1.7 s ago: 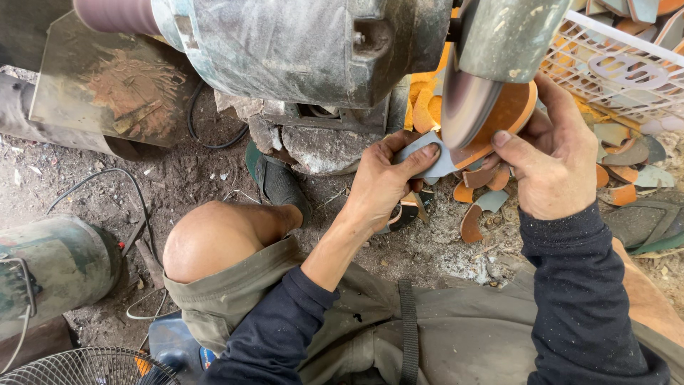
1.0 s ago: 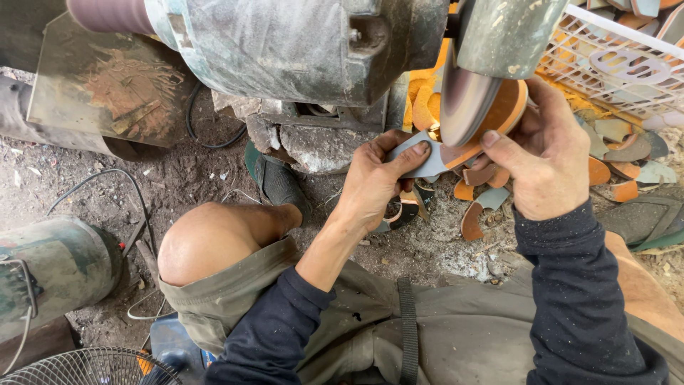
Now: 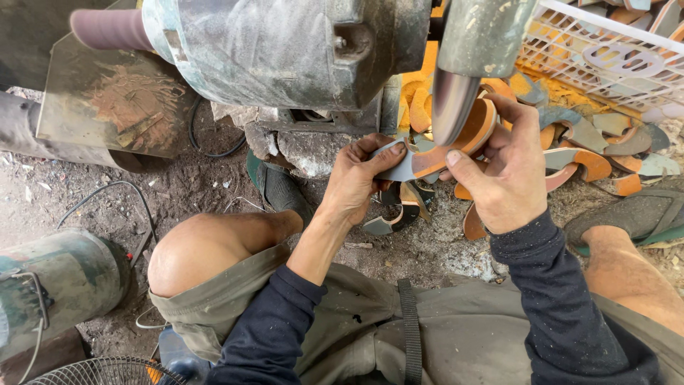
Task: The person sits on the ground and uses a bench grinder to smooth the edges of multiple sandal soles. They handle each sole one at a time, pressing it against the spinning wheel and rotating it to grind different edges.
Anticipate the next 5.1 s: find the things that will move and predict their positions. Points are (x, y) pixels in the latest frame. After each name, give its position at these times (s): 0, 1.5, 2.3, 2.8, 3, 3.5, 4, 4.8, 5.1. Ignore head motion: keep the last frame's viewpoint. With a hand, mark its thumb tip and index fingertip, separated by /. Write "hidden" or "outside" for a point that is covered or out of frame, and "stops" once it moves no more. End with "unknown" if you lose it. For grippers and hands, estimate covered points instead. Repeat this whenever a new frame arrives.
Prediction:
curved orange and grey sole piece: (442, 156) (448, 177) (437, 168) (436, 177) (436, 175) (473, 185) hidden hidden hidden
curved brown and grey sole piece with striped edge: hidden hidden hidden hidden hidden hidden (490, 161) (475, 158) (461, 160)
left hand: (398, 147)/(399, 152) (403, 176)/(392, 159) (393, 152)/(396, 159) (393, 168)/(388, 163) (395, 165)/(389, 160) (397, 170)/(391, 165) (415, 183)/(408, 183) (420, 195)/(413, 191) (422, 202)/(409, 202)
right hand: (455, 155)/(487, 104) (464, 183)/(483, 138) (455, 162)/(467, 120) (455, 175)/(460, 136) (457, 173)/(462, 128) (515, 163)/(512, 149) (511, 153)/(509, 143) (464, 190)/(465, 167) (476, 149)/(478, 141)

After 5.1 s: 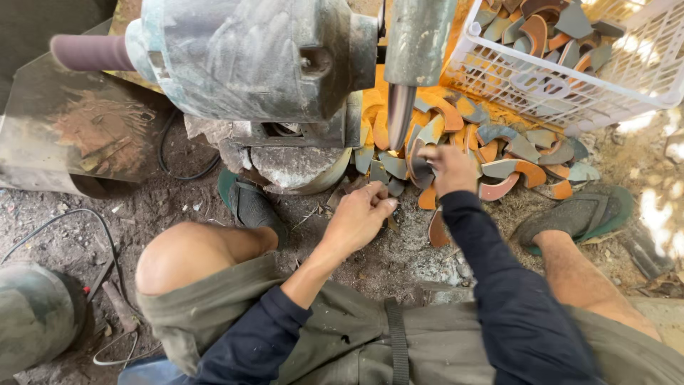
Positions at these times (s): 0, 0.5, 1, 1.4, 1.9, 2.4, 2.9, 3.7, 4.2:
curved brown and grey sole piece with striped edge: (424, 168) (450, 188) (441, 169) (446, 158) (445, 167) (435, 180) (427, 159) stops
left hand: (393, 203)/(382, 205) (445, 210)/(455, 204) (448, 187)/(456, 182) (451, 170)/(456, 164) (450, 184)/(456, 178) (432, 217)/(429, 207) (436, 191)/(417, 164) (466, 174)/(460, 162) (467, 183)/(460, 172)
right hand: (436, 157)/(437, 150) (441, 153)/(425, 144) (417, 135)/(406, 120) (420, 115)/(409, 102) (419, 129)/(410, 117) (443, 158)/(426, 147) (434, 147)/(434, 127) (430, 141)/(421, 121) (432, 136)/(422, 119)

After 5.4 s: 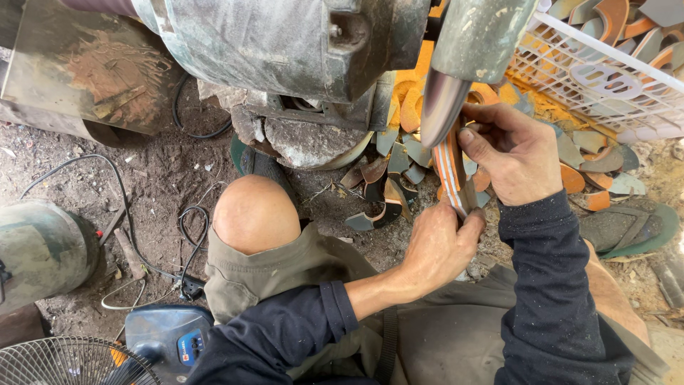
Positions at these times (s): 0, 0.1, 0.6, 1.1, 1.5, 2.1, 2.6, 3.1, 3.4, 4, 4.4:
curved brown and grey sole piece with striped edge: (452, 171) (451, 170) (449, 164) (448, 159) (445, 153) (441, 147) (457, 168) (482, 144) (474, 140) (468, 125) (471, 116)
left hand: (479, 214)/(466, 244) (477, 213)/(466, 240) (469, 214)/(462, 221) (463, 205)/(456, 214) (458, 196)/(453, 208) (452, 186)/(443, 198) (401, 178)/(405, 151) (437, 215)/(427, 179) (454, 171)/(460, 168) (449, 155)/(455, 155) (448, 153)/(459, 154)
right hand: (465, 136)/(464, 112) (465, 135)/(465, 111) (465, 130)/(467, 106) (466, 125)/(470, 100) (468, 118)/(472, 95) (470, 105)/(474, 92) (496, 172)/(476, 132) (485, 157)/(474, 148) (516, 122)/(489, 124) (508, 112)/(488, 117) (511, 103)/(488, 111)

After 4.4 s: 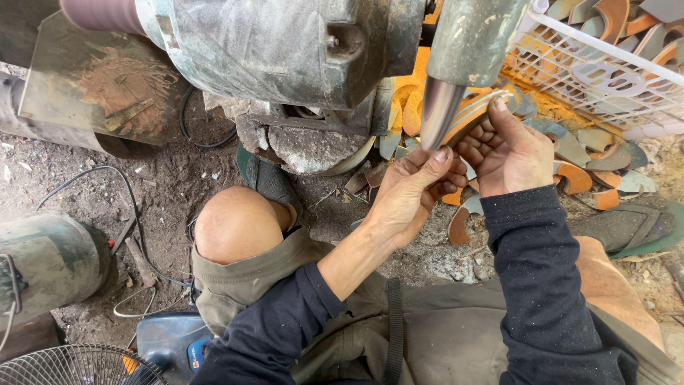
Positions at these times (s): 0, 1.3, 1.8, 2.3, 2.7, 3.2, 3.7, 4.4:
curved brown and grey sole piece with striped edge: (466, 118) (453, 129) (449, 140) (445, 151) (445, 161) (445, 175) (463, 190) (438, 154)
left hand: (444, 154)/(455, 155) (449, 155)/(464, 158) (452, 162)/(470, 162) (457, 173)/(474, 172) (461, 185)/(476, 178) (468, 209)/(480, 196) (420, 214)/(417, 172) (415, 179)/(405, 165)
right hand: (506, 104)/(483, 111) (474, 93)/(474, 101) (463, 101)/(467, 103) (458, 116)/(471, 119) (454, 131)/(469, 129) (457, 154)/(467, 149) (499, 147)/(461, 184) (450, 153)/(489, 100)

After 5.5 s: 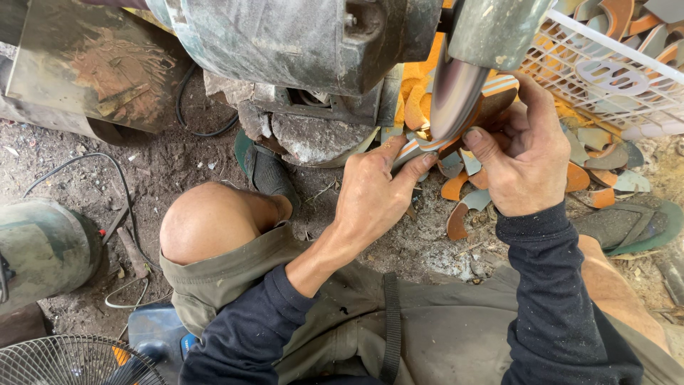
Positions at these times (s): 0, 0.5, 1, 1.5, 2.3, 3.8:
curved brown and grey sole piece with striped edge: (457, 138) (450, 140) (447, 142) (446, 145) (440, 149) (459, 159)
left hand: (429, 158)/(419, 145) (425, 159)/(411, 154) (422, 160)/(405, 155) (422, 162)/(406, 156) (416, 165)/(396, 152) (423, 162)/(417, 152)
right hand: (467, 129)/(506, 80) (462, 133)/(496, 80) (459, 135)/(492, 86) (458, 142)/(491, 94) (451, 149)/(479, 109) (492, 149)/(500, 100)

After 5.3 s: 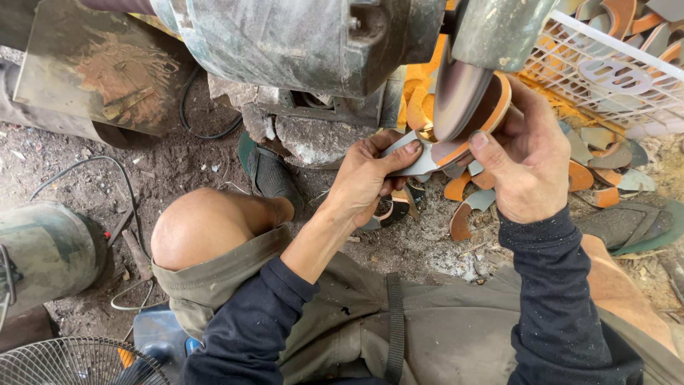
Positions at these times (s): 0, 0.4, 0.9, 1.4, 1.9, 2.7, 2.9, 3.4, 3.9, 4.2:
curved brown and grey sole piece with striped edge: (460, 150) (457, 150) (451, 157) (447, 161) (447, 179) (471, 145) (469, 143) (451, 152) (438, 164) (439, 180)
left hand: (417, 145)/(415, 152) (413, 144)/(407, 149) (409, 148)/(405, 151) (403, 151)/(400, 157) (404, 171)/(397, 161) (428, 142)/(425, 144) (423, 138)/(422, 143) (407, 143)/(407, 144) (399, 151)/(399, 154) (398, 174)/(386, 156)
right hand: (478, 136)/(498, 82) (475, 142)/(500, 92) (470, 154)/(499, 110) (462, 164)/(493, 124) (459, 187)/(485, 148) (491, 141)/(510, 76) (490, 133)/(512, 71) (464, 150)/(494, 99) (450, 173)/(480, 126) (459, 191)/(472, 158)

